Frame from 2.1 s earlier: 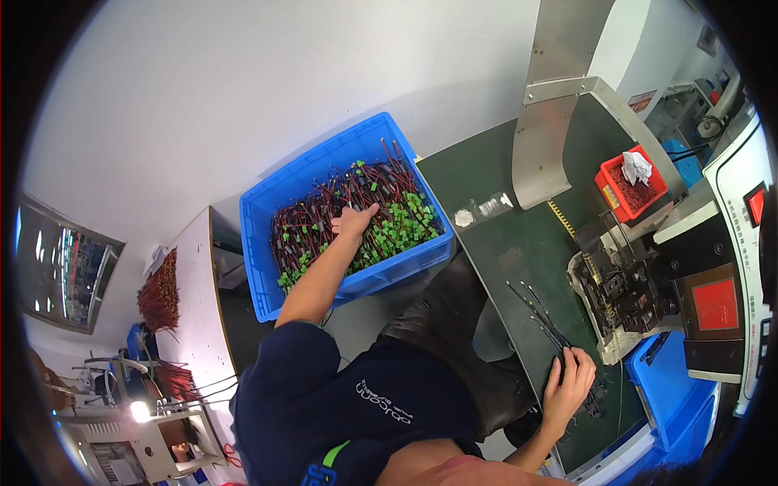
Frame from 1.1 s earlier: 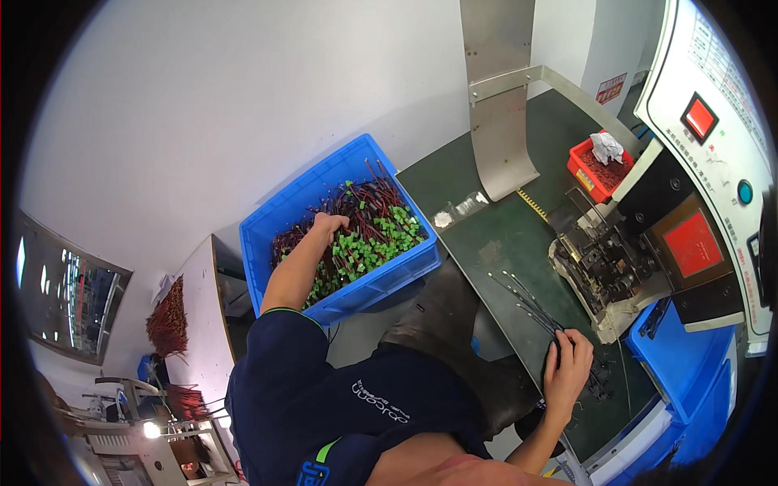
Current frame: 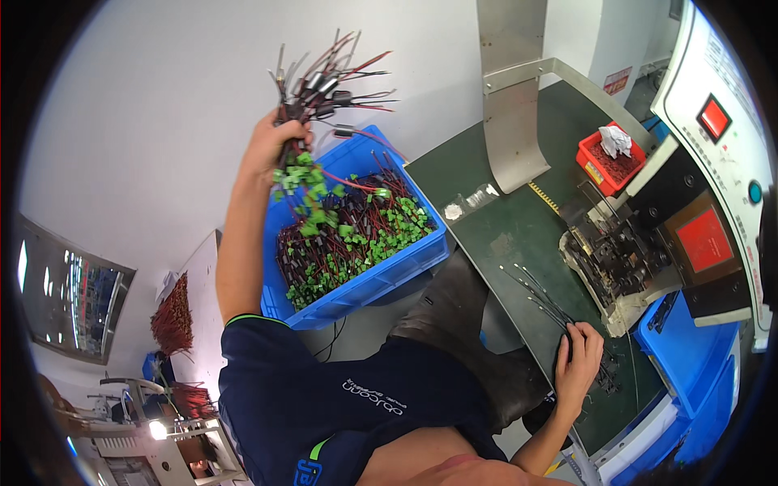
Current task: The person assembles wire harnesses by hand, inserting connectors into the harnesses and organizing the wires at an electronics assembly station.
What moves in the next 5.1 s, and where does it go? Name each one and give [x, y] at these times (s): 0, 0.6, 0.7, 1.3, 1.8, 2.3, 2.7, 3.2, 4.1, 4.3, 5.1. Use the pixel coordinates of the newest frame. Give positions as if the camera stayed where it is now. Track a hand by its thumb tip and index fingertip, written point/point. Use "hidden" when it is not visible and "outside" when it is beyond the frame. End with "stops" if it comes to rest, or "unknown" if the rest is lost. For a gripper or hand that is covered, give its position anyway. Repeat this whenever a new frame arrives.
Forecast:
bundle of red-black harnesses with green connectors: [298, 128] [457, 189] [473, 197] [520, 225] [530, 224] stops
red-black harness with green connectors: hidden hidden hidden hidden hidden [421, 180] [408, 245] [534, 309] [533, 333] [536, 323] [533, 316]
thin black wire: hidden hidden hidden hidden hidden hidden [594, 351] [682, 410] [551, 361] [554, 354] [536, 331]
left hand: [305, 130]/[304, 118] [465, 184]/[460, 162] [489, 199]/[487, 174] [506, 243]/[517, 214] [512, 231]/[516, 217] [424, 169]/[433, 178] [411, 207]/[436, 209] [532, 316]/[540, 306] [539, 313]/[546, 308] [541, 304]/[547, 296] [536, 305]/[543, 296]
right hand: [567, 339]/[573, 327] [563, 340]/[570, 328] [564, 340]/[572, 328] [561, 339]/[570, 328] [563, 339]/[569, 329] [561, 330]/[570, 323] [593, 360]/[600, 348] [668, 404]/[675, 399] [535, 339]/[544, 325] [550, 338]/[565, 321] [535, 339]/[540, 335]

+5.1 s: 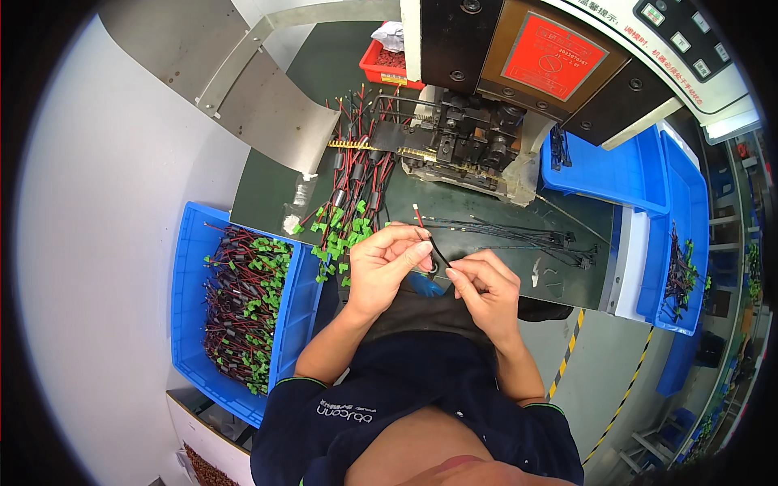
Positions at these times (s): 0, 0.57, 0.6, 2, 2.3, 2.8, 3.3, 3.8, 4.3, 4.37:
red-black harness with green connectors: [430, 258] [424, 264] [425, 265] [426, 270] [429, 271] [431, 274] stops
thin black wire: [447, 265] [437, 258] [438, 258] [436, 245] [440, 249] [441, 249] [445, 245] stops
right hand: [452, 272]/[453, 266] [443, 268]/[445, 261] [440, 265]/[442, 258] [427, 252]/[424, 253] [434, 252]/[430, 255] [436, 254]/[432, 255] [442, 251]/[437, 252] [444, 248]/[438, 249] [441, 253]/[436, 256] [441, 253]/[436, 257]

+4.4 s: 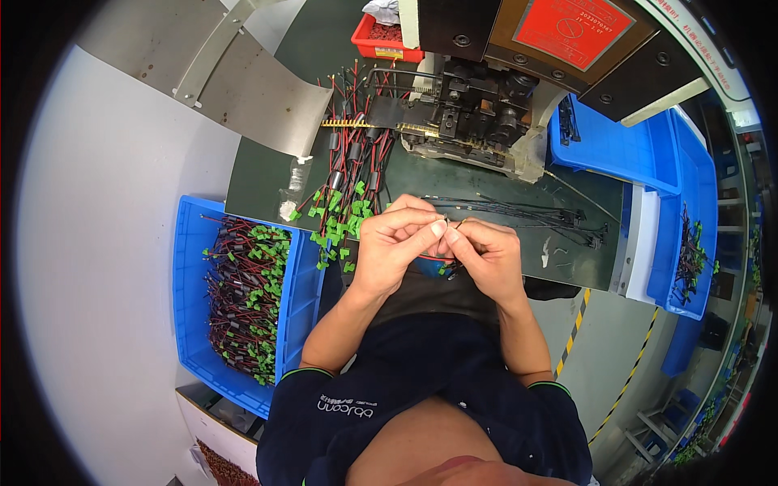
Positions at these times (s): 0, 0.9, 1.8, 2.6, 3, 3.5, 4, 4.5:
red-black harness with green connectors: [442, 259] [462, 252] [467, 229] [629, 300] hidden hidden hidden hidden
thin black wire: [457, 226] [468, 225] [473, 211] [642, 299] hidden hidden hidden hidden
red-black harness with green connectors: hidden hidden [338, 190] [318, 265] [352, 272] [429, 252] [430, 235] [417, 229]
thin black wire: hidden hidden hidden hidden hidden [499, 209] [657, 199] [468, 242]
left hand: [438, 228]/[443, 219] [389, 195]/[383, 179] [362, 196]/[352, 194] [296, 248]/[314, 241] [357, 276]/[356, 261] [426, 247]/[429, 242] [425, 209]/[426, 196] [414, 204]/[410, 201]
right hand: [447, 234]/[442, 238] [467, 203]/[457, 208] [484, 157]/[471, 162] [673, 282]/[657, 290] [694, 237]/[698, 226] [511, 229]/[512, 220] [649, 204]/[654, 198] [458, 224]/[457, 214]

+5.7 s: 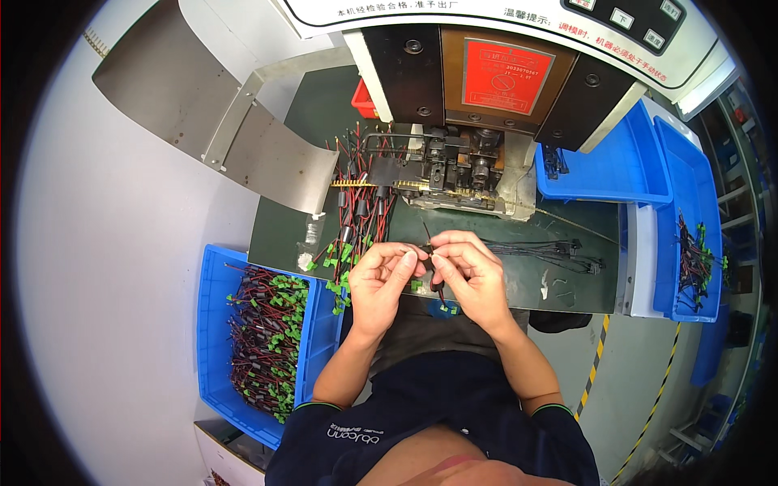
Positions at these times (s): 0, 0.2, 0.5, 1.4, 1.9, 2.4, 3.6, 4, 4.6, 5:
red-black harness with green connectors: [435, 282] [433, 282] [430, 283] [432, 284] [427, 288] [430, 288] [437, 290] [437, 290] [445, 287] [398, 276]
thin black wire: [434, 253] [431, 256] [427, 263] [428, 266] [437, 277] [436, 281] [443, 279] [444, 279] [452, 279] [459, 278]
left hand: [410, 258]/[412, 250] [410, 259]/[407, 250] [412, 262]/[409, 249] [416, 265]/[416, 252] [422, 269]/[422, 260] [422, 266]/[423, 255] [432, 265]/[436, 255] [431, 264]/[435, 253] [433, 292]/[440, 282] [423, 294]/[422, 285]
right hand: [438, 261]/[435, 256] [440, 258]/[435, 253] [431, 267]/[426, 263] [432, 268]/[433, 262] [433, 268]/[437, 267] [433, 271]/[428, 268] [440, 272]/[437, 273] [442, 270]/[437, 271] [449, 264]/[438, 267] [469, 241]/[458, 243]

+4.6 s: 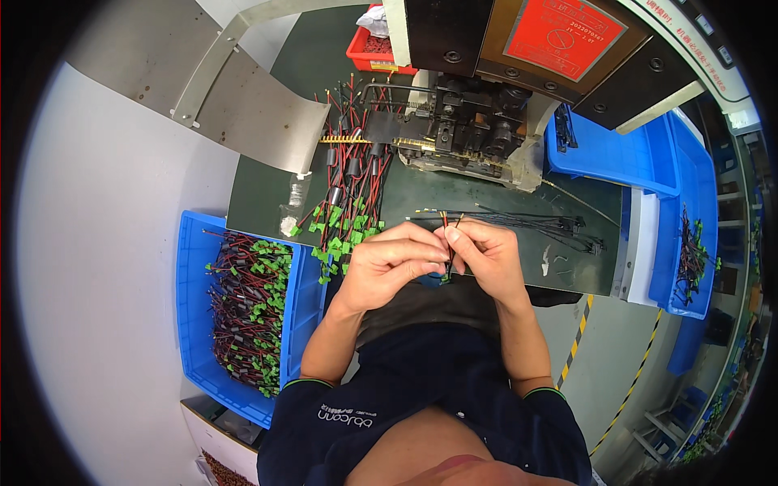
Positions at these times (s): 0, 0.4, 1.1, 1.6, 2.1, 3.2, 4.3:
red-black harness with green connectors: [446, 258] [397, 247] [405, 249] [412, 256] [420, 263] [459, 232] [704, 342]
thin black wire: [452, 249] [460, 248] [428, 246] [426, 244] [427, 244] [469, 205] [714, 324]
left hand: [433, 263]/[442, 253] [424, 266]/[426, 258] [407, 248]/[407, 239] [411, 245]/[414, 238] [412, 243]/[414, 238] [410, 227]/[411, 215] [396, 223]/[399, 213]
right hand: [450, 233]/[438, 235] [473, 209]/[459, 210] [420, 254]/[417, 248] [423, 253]/[420, 249] [424, 252]/[420, 250] [482, 170]/[466, 169] [725, 299]/[714, 306]

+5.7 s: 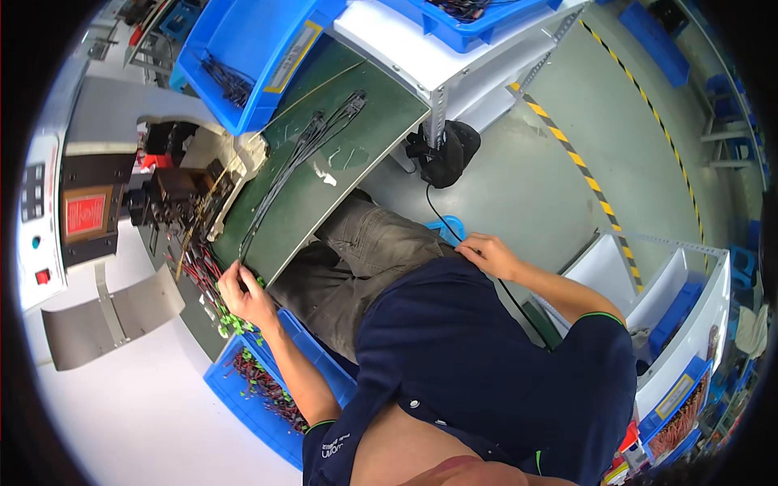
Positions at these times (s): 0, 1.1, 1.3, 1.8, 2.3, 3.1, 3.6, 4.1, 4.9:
red-black harness with green connectors: hidden hidden hidden [209, 283] [207, 292] [263, 336] [263, 255] [266, 258] [277, 254]
thin black wire: hidden hidden hidden hidden hidden [310, 160] [283, 220] [260, 241] [273, 222]
left hand: [240, 269]/[236, 262] [247, 274]/[241, 268] [233, 295]/[226, 292] [219, 293]/[211, 290] [211, 295]/[208, 301] [255, 329]/[256, 328] [254, 250]/[247, 239] [238, 257]/[238, 250] [248, 257]/[248, 253]
right hand: [462, 253]/[459, 254] [485, 269]/[485, 254] [484, 220]/[480, 205] [292, 204]/[282, 202] [258, 140]/[241, 138] [305, 160]/[311, 157] [280, 222]/[278, 216] [262, 246]/[258, 239] [266, 238]/[266, 236]

